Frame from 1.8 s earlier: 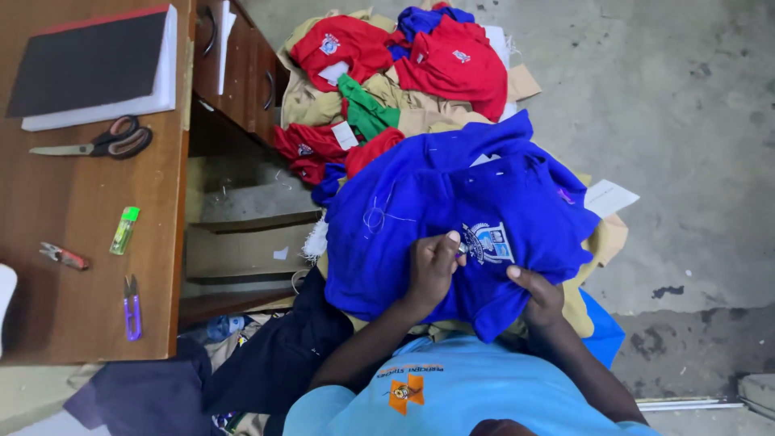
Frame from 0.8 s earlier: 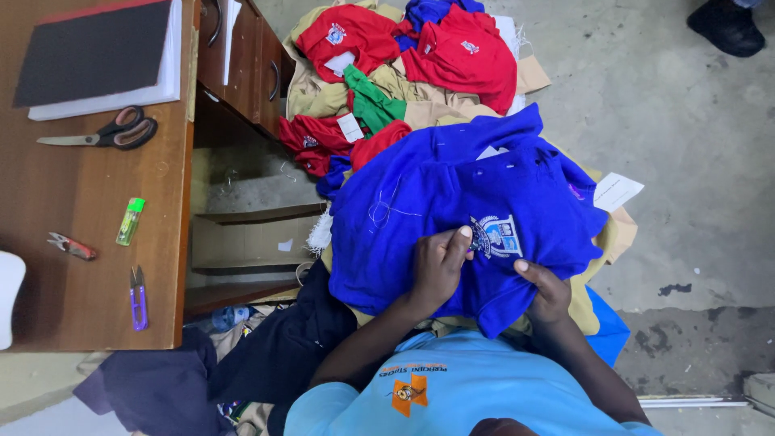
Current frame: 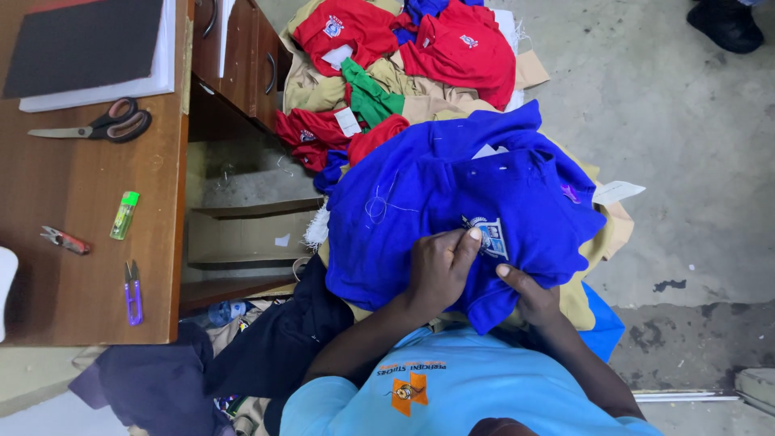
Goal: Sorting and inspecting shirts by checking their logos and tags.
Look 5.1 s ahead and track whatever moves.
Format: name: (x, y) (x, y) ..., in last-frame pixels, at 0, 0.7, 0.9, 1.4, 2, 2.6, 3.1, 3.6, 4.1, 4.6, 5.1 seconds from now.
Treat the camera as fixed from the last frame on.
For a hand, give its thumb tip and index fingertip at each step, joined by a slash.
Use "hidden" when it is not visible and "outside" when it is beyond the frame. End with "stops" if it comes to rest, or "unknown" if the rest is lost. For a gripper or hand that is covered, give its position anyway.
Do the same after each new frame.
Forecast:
purple lighter: hidden hidden hidden hidden (525, 250) (155, 226) (150, 212) stops
purple thread snips: (133, 294) (133, 294) (133, 294) (133, 294) (133, 294) (133, 294) (141, 277) hidden hidden hidden hidden
green polo shirt with crest: (372, 96) (372, 96) (372, 96) (372, 96) (372, 96) (372, 96) (372, 96) (372, 96) (377, 79) (418, 61) (470, 164)
left hand: (474, 228)/(465, 261) (478, 226)/(467, 260) (468, 215)/(462, 251) (471, 228)/(461, 257) (507, 218)/(520, 231) (164, 225)/(130, 220) (140, 288)/(141, 279) (344, 98)/(340, 100) (380, 89)/(389, 89) (453, 132)/(456, 135) (437, 235)/(429, 195)
right hand: (503, 270)/(505, 242) (502, 272)/(503, 245) (502, 272)/(504, 245) (520, 268)/(523, 248) (546, 232)/(519, 231) (524, 294)/(519, 288) (457, 214)/(442, 199) (400, 163)/(394, 133) (410, 149)/(406, 121) (468, 109)/(455, 110) (558, 171)/(547, 160)

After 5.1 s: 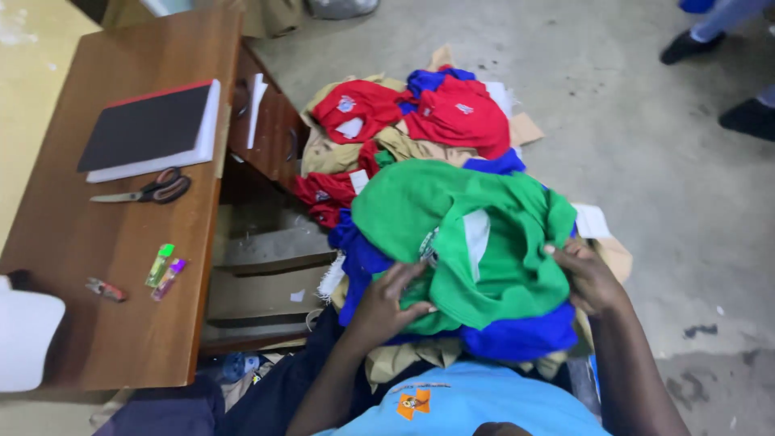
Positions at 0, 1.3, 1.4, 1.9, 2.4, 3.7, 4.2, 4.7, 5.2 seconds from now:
purple thread snips: hidden hidden hidden (462, 321) (433, 279) (496, 308) stops
green polo shirt with crest: (466, 242) (478, 266) (475, 269) (473, 262) stops
left hand: (434, 307)/(428, 269) (463, 346)/(477, 341) (478, 364)/(493, 356) (481, 331)/(495, 333) (458, 276)/(446, 249) (497, 315)/(500, 295) (494, 312)/(499, 301) (492, 307)/(494, 297) (494, 312)/(500, 295)
right hand: (547, 250)/(538, 239) (547, 270)/(539, 254) (543, 269)/(534, 254) (516, 326)/(515, 293) (524, 303)/(519, 274) (525, 291)/(524, 272) stops

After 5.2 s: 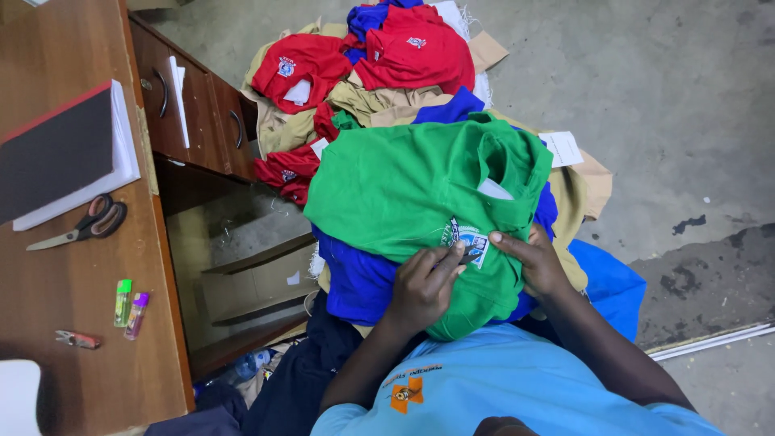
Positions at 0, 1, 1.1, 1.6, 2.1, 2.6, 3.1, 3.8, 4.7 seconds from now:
left hand: (463, 265)/(464, 246) (459, 246)/(462, 237) (461, 249)/(461, 234) (461, 250)/(462, 231) (460, 250)/(464, 229) (462, 250)/(465, 231) (459, 251)/(465, 231) (464, 269)/(459, 249) (460, 260)/(452, 239)
right hand: (489, 234)/(483, 213) (488, 242)/(484, 211) (488, 243)/(484, 212) (489, 241)/(485, 210) (488, 242)/(485, 209) (488, 241)/(485, 210) (489, 241)/(485, 211) (513, 240)/(503, 220) (519, 242)/(515, 218)

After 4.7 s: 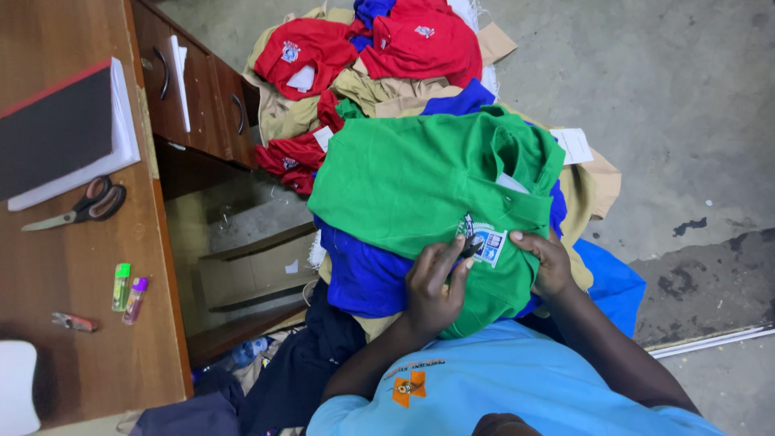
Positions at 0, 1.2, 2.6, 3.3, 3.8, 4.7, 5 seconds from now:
purple thread snips: (465, 251) (460, 245) (462, 235) (465, 258) (464, 254) (453, 254) (454, 255)
left hand: (469, 259)/(462, 237) (455, 252)/(461, 236) (457, 241)/(463, 224) (467, 266)/(458, 244) (471, 260)/(460, 246) (459, 263)/(450, 245) (461, 260)/(450, 242)
right hand: (524, 241)/(521, 216) (519, 237)/(508, 216) (516, 243)/(504, 213) (531, 240)/(523, 216) (527, 236)/(515, 223) (528, 237)/(504, 218) (538, 235)/(510, 218)

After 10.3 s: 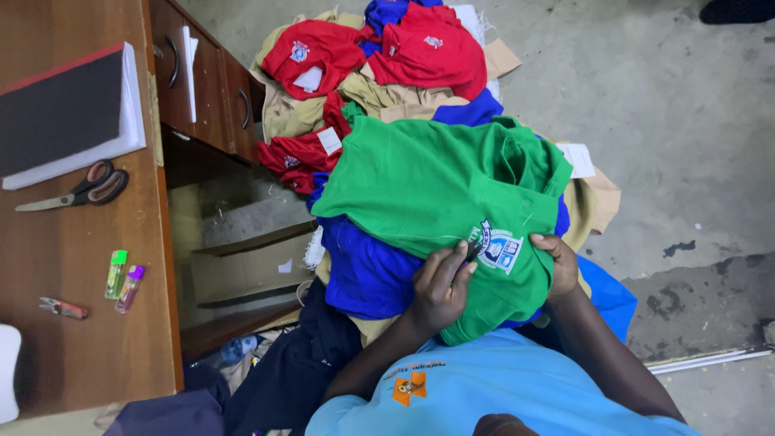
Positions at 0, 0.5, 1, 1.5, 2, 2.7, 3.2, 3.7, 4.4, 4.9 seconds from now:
left hand: (473, 263)/(466, 246) (464, 270)/(457, 248) (467, 265)/(467, 243) (461, 260)/(469, 241) (457, 258)/(467, 244) (462, 252)/(469, 243) (452, 260)/(456, 241) (456, 273)/(458, 253) stops
right hand: (532, 239)/(508, 220) (532, 229)/(507, 219) (533, 232)/(513, 227) (531, 232)/(511, 226) (532, 233)/(510, 227) (531, 234)/(511, 226) (536, 234)/(512, 221) (547, 230)/(525, 216) stops

